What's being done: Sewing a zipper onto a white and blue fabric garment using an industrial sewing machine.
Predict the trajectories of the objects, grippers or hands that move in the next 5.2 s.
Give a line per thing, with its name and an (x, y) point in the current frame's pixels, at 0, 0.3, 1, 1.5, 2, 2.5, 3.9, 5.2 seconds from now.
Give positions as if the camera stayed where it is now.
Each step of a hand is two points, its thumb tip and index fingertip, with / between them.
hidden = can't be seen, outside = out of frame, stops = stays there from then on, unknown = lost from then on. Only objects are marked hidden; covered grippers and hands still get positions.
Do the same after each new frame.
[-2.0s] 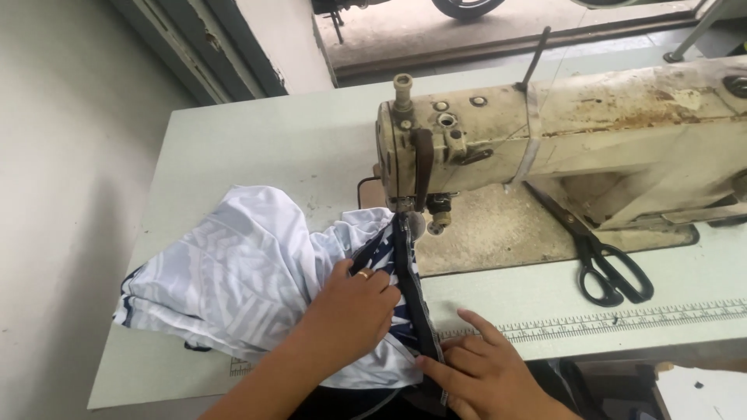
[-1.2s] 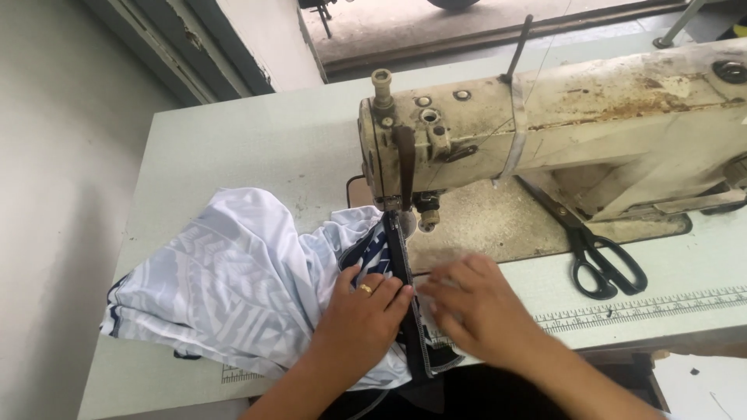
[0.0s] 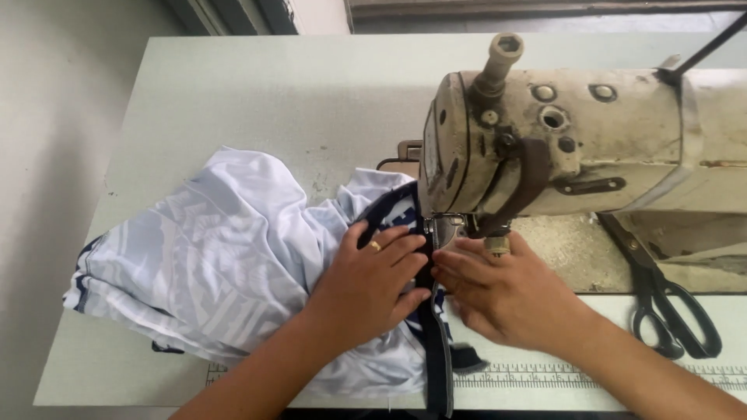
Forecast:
white and blue garment: (245, 262) (241, 256) (249, 268) (239, 253) (264, 303) (262, 302) (261, 292) (254, 279)
black zipper strip: (432, 321) (434, 315) (437, 334) (532, 296) (465, 345) (478, 373) (430, 285) (435, 316)
left hand: (426, 294)/(425, 258) (422, 259)/(422, 227) (407, 329)/(424, 298) (379, 273)/(373, 261) outside (448, 349)/(462, 304) (446, 346)/(445, 330) (428, 312)/(425, 282)
right hand: (451, 306)/(436, 281) (448, 271)/(434, 243) outside (525, 354)/(508, 328) (458, 410)/(439, 392) outside (464, 313)/(441, 281) (463, 310)/(440, 285)

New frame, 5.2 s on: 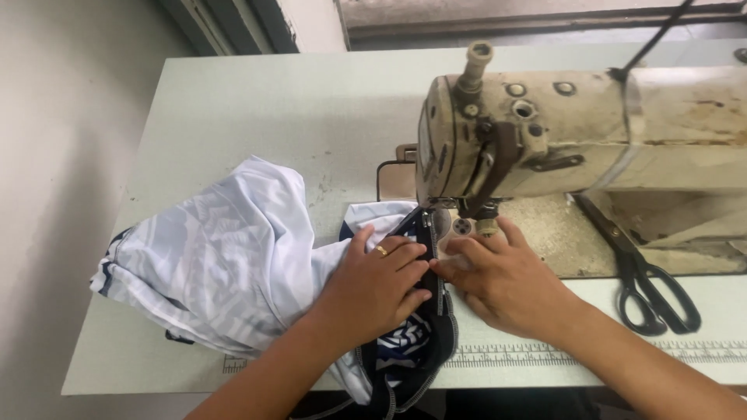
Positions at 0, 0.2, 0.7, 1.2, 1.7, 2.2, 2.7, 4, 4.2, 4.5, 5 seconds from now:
white and blue garment: (268, 266) (266, 258) (261, 248) (262, 259) (269, 257) (265, 259) (266, 257) (269, 256) (273, 255) stops
black zipper strip: (435, 297) (432, 292) (431, 297) (435, 291) (457, 326) (435, 324) (440, 324) (445, 320) stops
left hand: (429, 293)/(425, 267) (426, 283)/(425, 252) (419, 252)/(421, 226) (438, 330)/(439, 259) (467, 376)/(479, 359) (415, 295)/(422, 270) (421, 304)/(432, 289) (436, 306)/(443, 300) (437, 310)/(444, 305) stops
right hand: (461, 291)/(439, 270) (456, 285)/(433, 254) (468, 293)/(447, 274) (462, 323)/(429, 304) (460, 354)/(446, 312) (442, 340)/(448, 277) (450, 329)/(444, 295) (445, 360)/(450, 319) (446, 361)/(443, 317) (449, 361)/(447, 324) (448, 367)/(453, 330)

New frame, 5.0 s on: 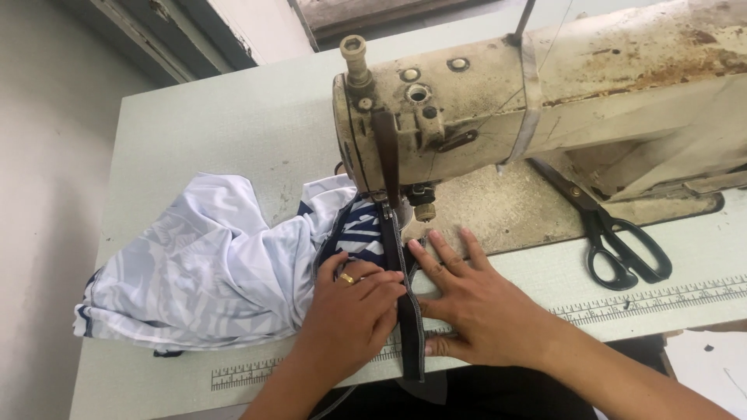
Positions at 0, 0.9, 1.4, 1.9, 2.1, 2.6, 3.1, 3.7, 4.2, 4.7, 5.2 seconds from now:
white and blue garment: (231, 271) (226, 274) (221, 273) (225, 269) (220, 268) (217, 264) (213, 251) stops
black zipper strip: (409, 306) (412, 312) (408, 305) (405, 299) (403, 300) (402, 293) (398, 288) stops
left hand: (395, 300)/(403, 295) (402, 323)/(407, 303) (398, 322)/(405, 303) (389, 279)/(392, 253) (393, 285)/(394, 259) (389, 273)/(387, 239) (385, 255)/(382, 222) (382, 258)/(376, 235) stops
right hand: (414, 352)/(423, 315) (415, 322)/(406, 289) (412, 322)/(400, 284) (408, 328)/(398, 285) (407, 329)/(399, 288) (405, 313)/(397, 270) (400, 297)/(392, 254) stops

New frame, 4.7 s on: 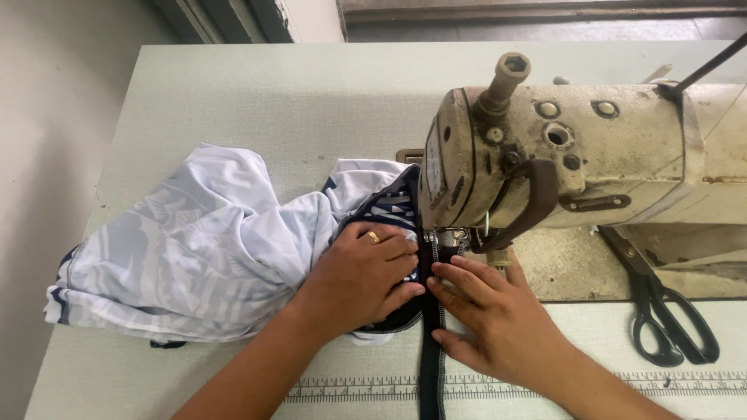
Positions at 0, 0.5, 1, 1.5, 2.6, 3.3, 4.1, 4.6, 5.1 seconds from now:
white and blue garment: (228, 251) (227, 250) (226, 248) (225, 249) (225, 250) (224, 240) (222, 236) stops
left hand: (421, 289)/(417, 263) (420, 288)/(418, 261) (420, 289)/(418, 260) (420, 289)/(417, 260) (416, 293)/(409, 272) (416, 279)/(419, 248) (422, 271)/(419, 232) (420, 271)/(418, 229) (418, 265)/(417, 222)
right hand: (433, 336)/(429, 282) (433, 334)/(429, 283) (433, 334)/(429, 282) (432, 334)/(429, 283) (433, 344)/(432, 288) (428, 332)/(429, 275) (427, 315)/(431, 258) (425, 311)/(432, 265) (423, 306)/(431, 257)

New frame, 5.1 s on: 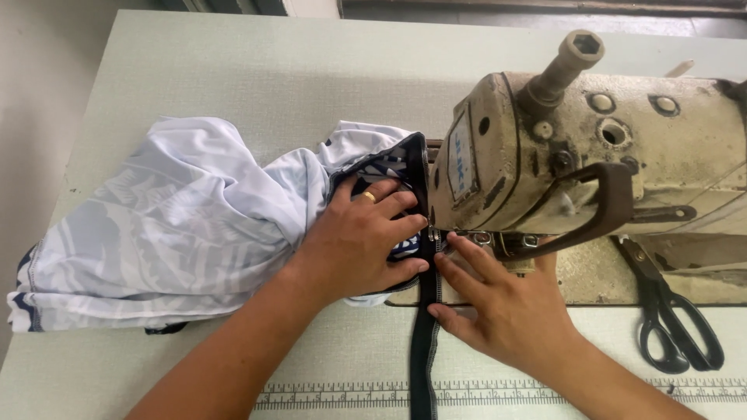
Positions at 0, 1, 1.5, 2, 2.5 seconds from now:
white and blue garment: (208, 226) (213, 222) (212, 219) (209, 199) (220, 259)
black zipper strip: (425, 317) (423, 315) (424, 311) (424, 311) (498, 332)
left hand: (424, 267)/(424, 221) (426, 246)/(423, 205) (419, 247)/(419, 205) (394, 249)/(414, 219) (429, 286)/(422, 239)
right hand: (428, 310)/(437, 259) (431, 290)/(439, 242) unknown

